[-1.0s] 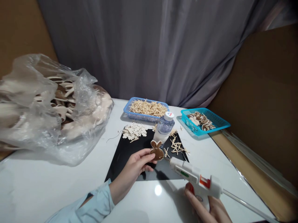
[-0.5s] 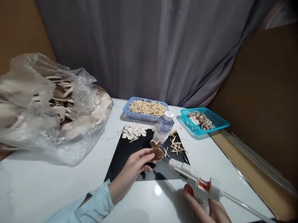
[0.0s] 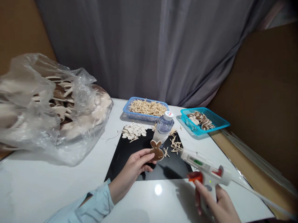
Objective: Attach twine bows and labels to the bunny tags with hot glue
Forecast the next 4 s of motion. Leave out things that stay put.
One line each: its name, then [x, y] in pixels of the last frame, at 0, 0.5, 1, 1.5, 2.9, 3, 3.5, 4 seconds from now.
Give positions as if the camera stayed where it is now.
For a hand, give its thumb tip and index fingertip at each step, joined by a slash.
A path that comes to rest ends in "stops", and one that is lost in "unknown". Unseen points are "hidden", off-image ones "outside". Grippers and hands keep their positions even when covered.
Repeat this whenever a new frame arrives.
brown bunny-shaped tag: [157, 152] [147, 147] [141, 145] [112, 131] [128, 131] [132, 133] [134, 134] [134, 135]
white hot glue gun with orange trigger: hidden [220, 164] [221, 164] [214, 162] stops
small twine bow: [134, 140] [134, 140] [134, 140] [134, 140] [126, 130] [131, 132] [133, 130] [134, 131]
left hand: [157, 155]/[159, 152] [147, 147]/[148, 147] [139, 144]/[139, 144] [109, 131]/[111, 129] [126, 132]/[128, 132] [130, 133]/[132, 132] [132, 134]/[136, 133] [134, 135]/[136, 133]

